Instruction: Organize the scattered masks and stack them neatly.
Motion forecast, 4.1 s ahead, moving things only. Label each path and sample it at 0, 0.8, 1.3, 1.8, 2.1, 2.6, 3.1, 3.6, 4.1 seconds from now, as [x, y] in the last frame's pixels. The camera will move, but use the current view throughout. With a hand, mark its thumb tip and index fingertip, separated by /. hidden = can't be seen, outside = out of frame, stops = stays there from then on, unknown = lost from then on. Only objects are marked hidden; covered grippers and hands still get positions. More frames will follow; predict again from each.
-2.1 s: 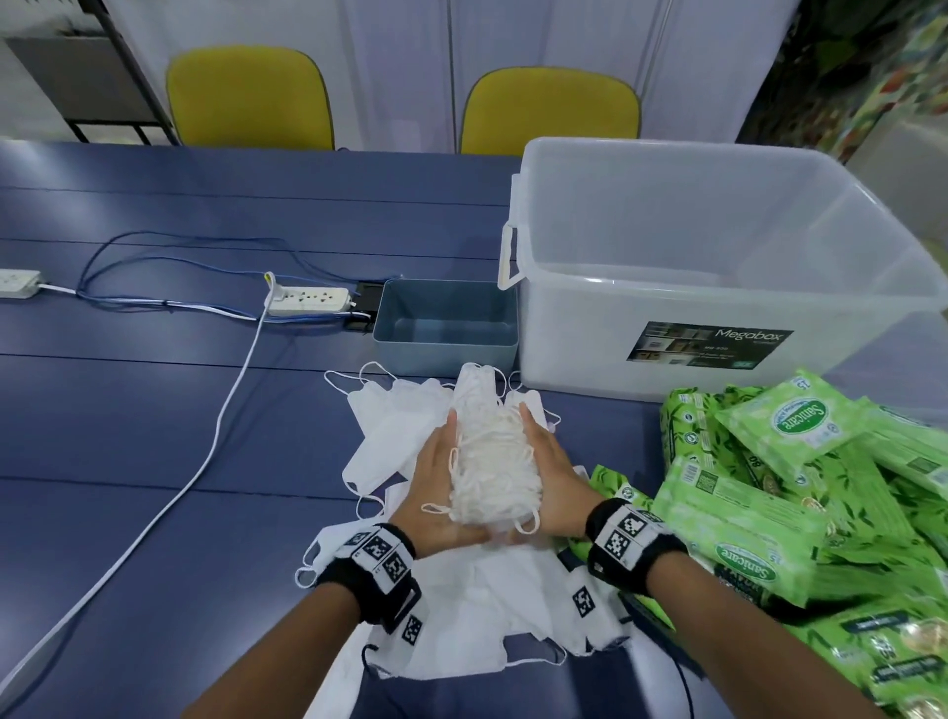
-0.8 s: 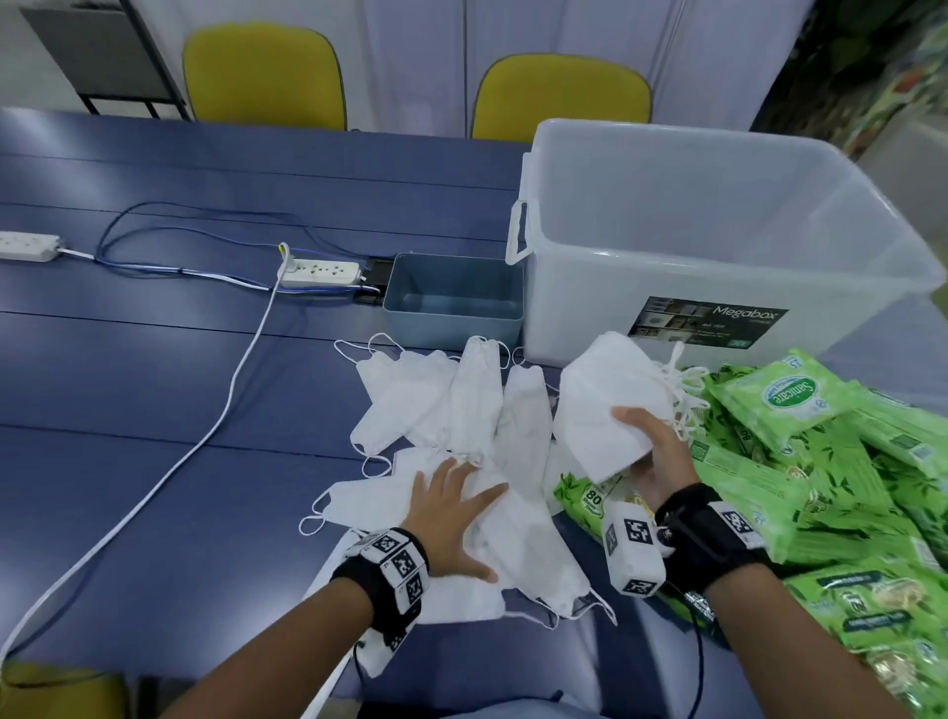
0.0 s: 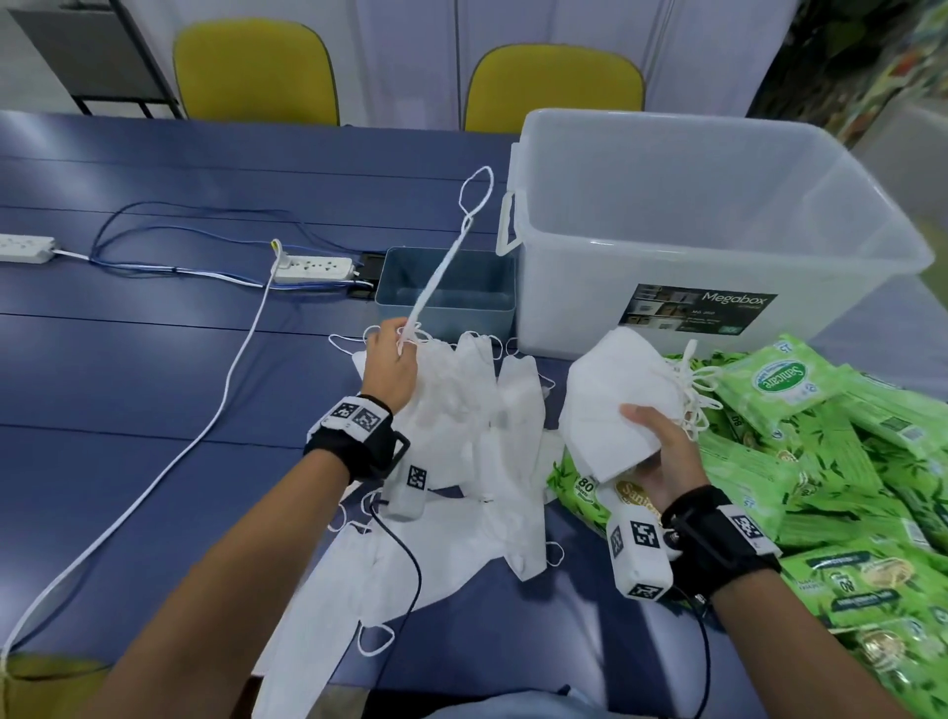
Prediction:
stack of folded white masks: [622, 400] [581, 403] [612, 401] [630, 368] [602, 365] [594, 362] [610, 351] [602, 362] [574, 358]
folded white mask: hidden hidden hidden hidden hidden hidden hidden [428, 380] [413, 351]
long white mask: [329, 608] [433, 551] [470, 491] hidden hidden hidden hidden hidden hidden
left hand: [406, 341]/[411, 328] [383, 623]/[372, 528] [416, 473]/[411, 469] [500, 508]/[489, 454] [467, 430]/[438, 369] [455, 427]/[479, 388] [444, 493]/[444, 443] [444, 432]/[426, 358] [401, 347]/[396, 373]
right hand: [620, 414]/[620, 395] [571, 415]/[577, 401] [603, 412]/[609, 392] [626, 370]/[633, 357] [598, 370]/[606, 361] [588, 367]/[597, 354] [604, 359]/[611, 346] [593, 366]/[603, 357] [566, 362]/[575, 361]

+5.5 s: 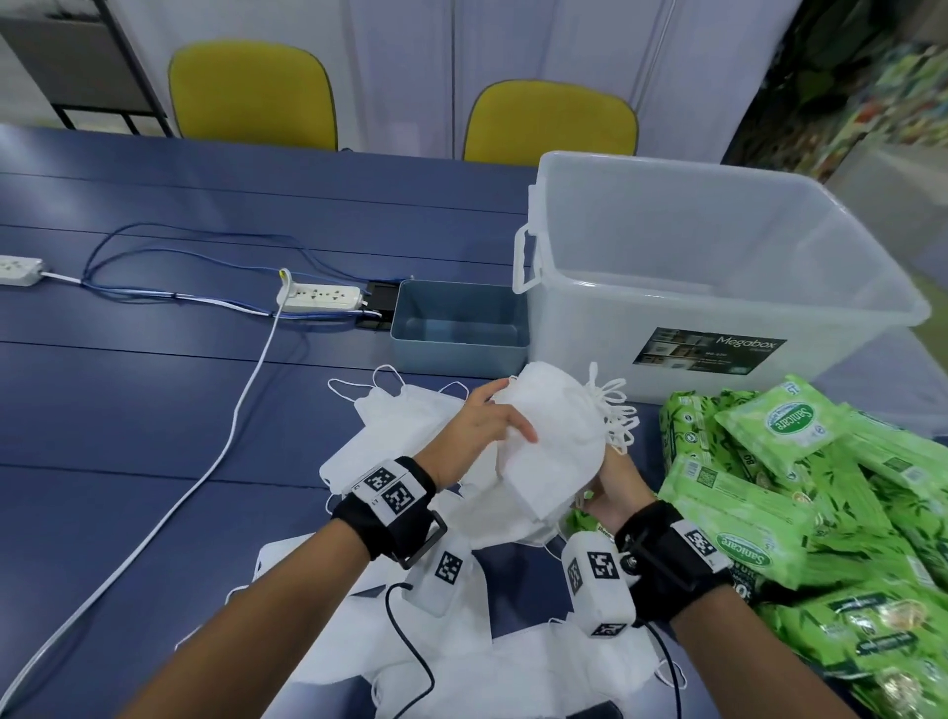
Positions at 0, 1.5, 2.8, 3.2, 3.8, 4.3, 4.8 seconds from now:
stack of folded white masks: [557, 436] [651, 426] [657, 433] [645, 426] [603, 427] [597, 415] [564, 445]
folded white mask: hidden hidden [513, 433] [490, 405] [474, 392] [528, 403] [544, 444]
left hand: [517, 435]/[537, 439] [528, 468]/[474, 419] [521, 481]/[532, 442] [479, 393]/[483, 388] [455, 401]/[447, 396] [492, 409]/[513, 411] [528, 449]/[518, 433]
right hand: [573, 437]/[570, 435] [642, 432]/[668, 424] [646, 443]/[670, 432] [635, 434]/[658, 426] [594, 435]/[616, 421] [575, 433]/[590, 412] [558, 452]/[570, 419]

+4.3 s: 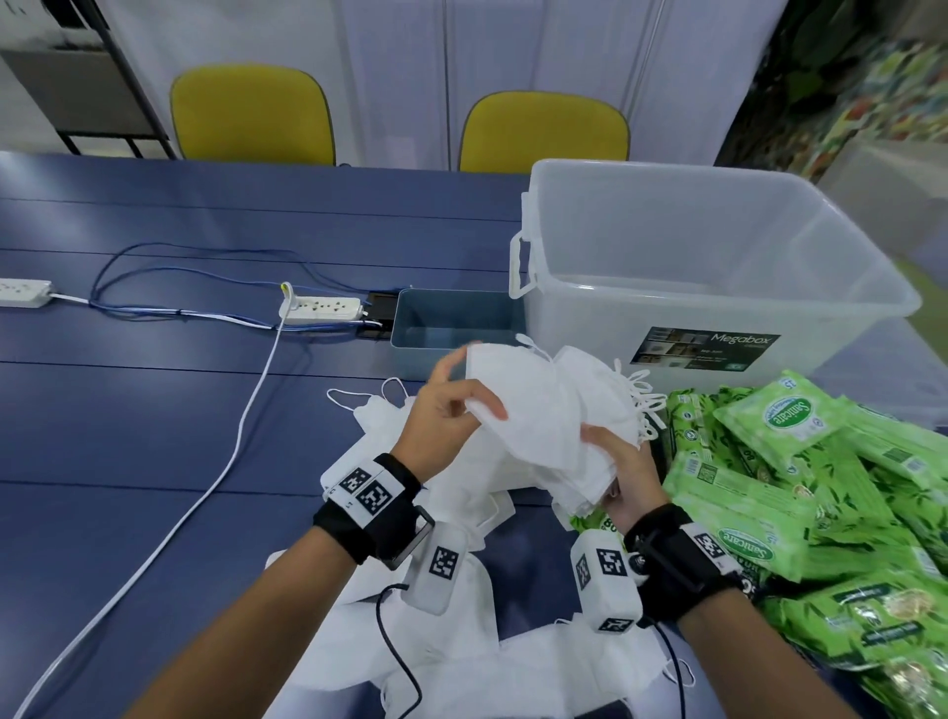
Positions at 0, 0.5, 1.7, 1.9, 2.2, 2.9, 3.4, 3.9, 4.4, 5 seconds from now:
stack of folded white masks: [595, 415] [563, 445] [565, 403] [627, 393] [659, 410] [641, 409] [630, 415] [519, 430] [502, 448] [513, 434]
folded white mask: [526, 403] [544, 445] hidden hidden hidden hidden hidden hidden hidden hidden
long white mask: hidden hidden hidden hidden hidden [453, 387] [455, 443] hidden hidden hidden
left hand: [491, 411]/[511, 412] [527, 449]/[516, 434] [547, 408]/[504, 374] [538, 435]/[496, 397] [537, 511]/[535, 433] [466, 368]/[474, 368] [428, 441]/[407, 417] [508, 470]/[475, 362] [496, 519]/[484, 397] [525, 474]/[518, 360]
right hand: [574, 432]/[590, 413] [558, 452]/[570, 420] [555, 416]/[554, 404] [621, 404]/[615, 387] [657, 422]/[646, 402] [641, 415]/[627, 403] [628, 423]/[614, 407] [528, 492]/[549, 382] [498, 496]/[527, 380] [520, 483]/[516, 379]

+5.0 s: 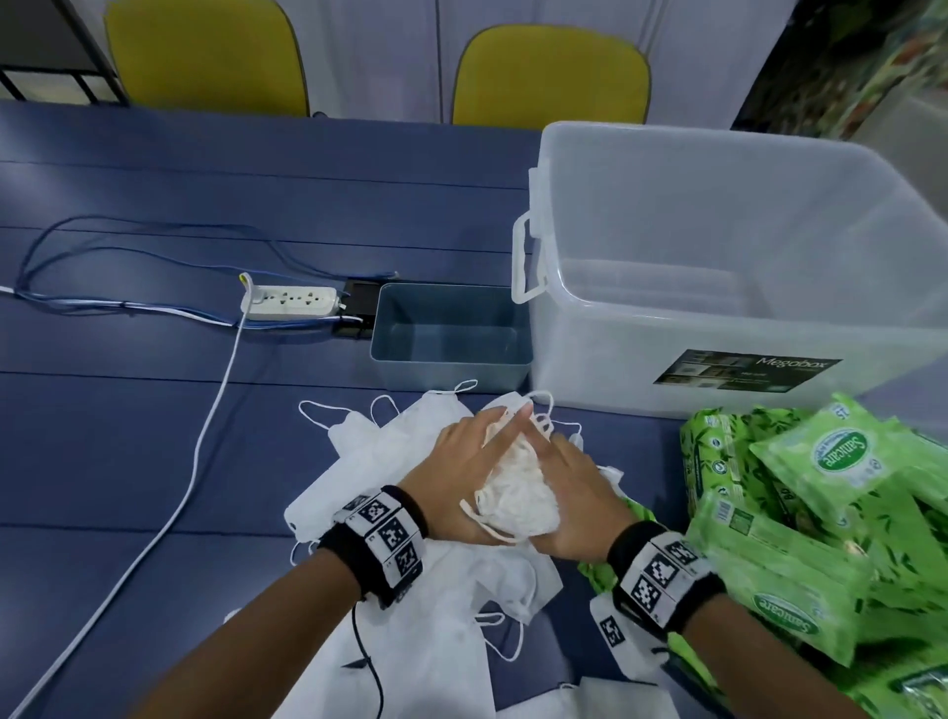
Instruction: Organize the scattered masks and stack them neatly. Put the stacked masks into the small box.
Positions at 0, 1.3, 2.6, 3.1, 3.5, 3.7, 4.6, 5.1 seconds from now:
stack of folded white masks: [515, 485] [457, 291] [401, 332] [390, 343] [403, 345] stops
small blue-gray box: [452, 336] [452, 336] [453, 376] [454, 355] stops
left hand: [531, 540]/[524, 397] [420, 316]/[430, 312] [418, 385]/[403, 400] [399, 381]/[351, 334] [390, 387]/[354, 336] [405, 417]/[361, 341] [359, 295]/[384, 299] [367, 289]/[367, 291]
right hand: [522, 534]/[520, 415] [449, 312]/[510, 209] [414, 359]/[409, 266] [400, 395]/[394, 285] [416, 333]/[457, 308] [386, 345]/[437, 307] [408, 318]/[447, 299] [415, 320]/[453, 292]

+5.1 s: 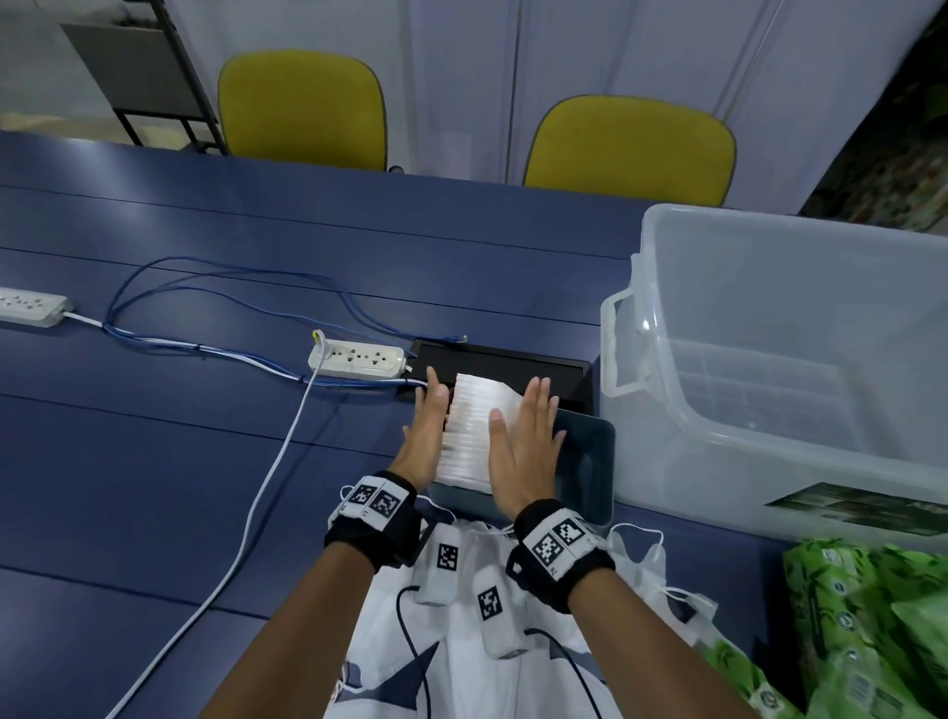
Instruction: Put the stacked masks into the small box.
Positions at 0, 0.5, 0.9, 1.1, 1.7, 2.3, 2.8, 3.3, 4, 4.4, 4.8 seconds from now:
stack of folded white masks: [476, 430] [490, 436] [507, 430] [506, 435] [498, 436] [486, 437] stops
bunch of long white masks: hidden hidden hidden hidden hidden hidden hidden hidden [469, 607] [480, 613] [430, 599]
left hand: [451, 374]/[443, 365] [487, 382]/[460, 337] [522, 428]/[498, 376] [513, 428]/[482, 374] [492, 411]/[463, 369] [440, 406]/[475, 419] [446, 403]/[476, 410] [423, 406]/[433, 399] [488, 681]/[443, 608] [503, 677]/[452, 589] [444, 654]/[424, 605]
right hand: [496, 408]/[536, 377] [535, 416]/[549, 397] [539, 406]/[501, 424] [541, 404]/[502, 434] [557, 399]/[515, 426] [545, 390]/[493, 417] [556, 385]/[510, 411] [584, 409]/[572, 426] outside/[581, 688] outside/[588, 680] [601, 718]/[606, 640]

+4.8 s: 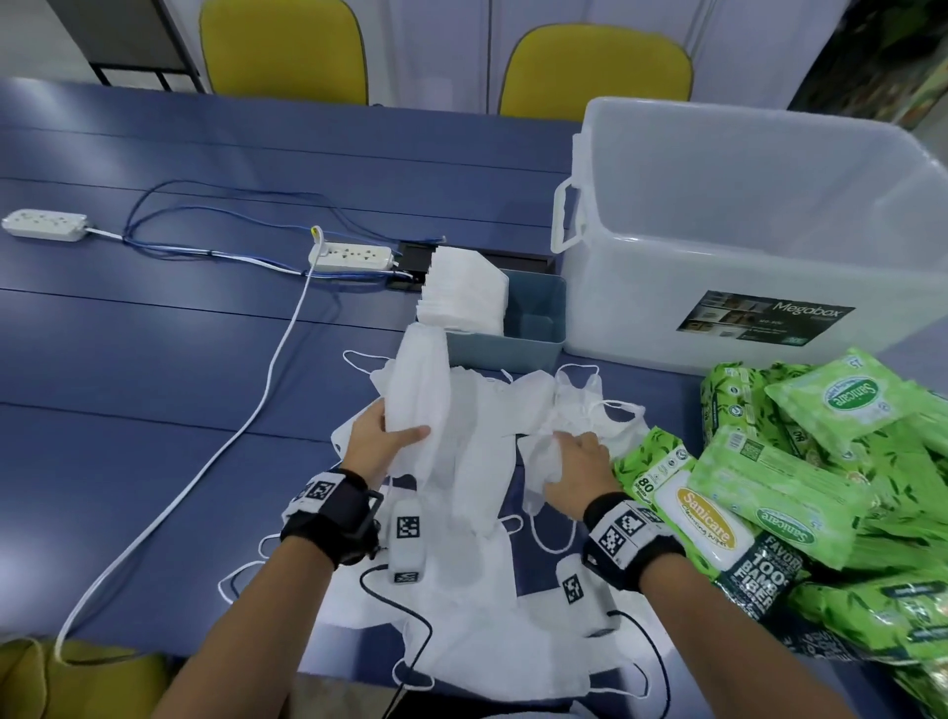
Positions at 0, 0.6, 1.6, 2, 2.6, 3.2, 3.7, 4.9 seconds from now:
bunch of long white masks: [418, 397] [387, 436] [464, 419] [371, 436] [347, 444] [358, 474] [325, 449] [478, 391]
long white mask: hidden hidden hidden hidden hidden [425, 501] [436, 440] [554, 437]
left hand: [430, 432]/[414, 407] [387, 430]/[371, 426] [464, 412]/[461, 406] [370, 429]/[367, 400] [346, 438]/[350, 411] [353, 465]/[354, 437] [322, 449]/[321, 420] [481, 390]/[480, 353]
right hand: [550, 482]/[556, 439] [510, 485]/[472, 444] [477, 411]/[494, 409] [469, 568]/[492, 512] [508, 518]/[527, 457] [429, 556]/[404, 481] [471, 456]/[453, 430] [556, 435]/[553, 411]

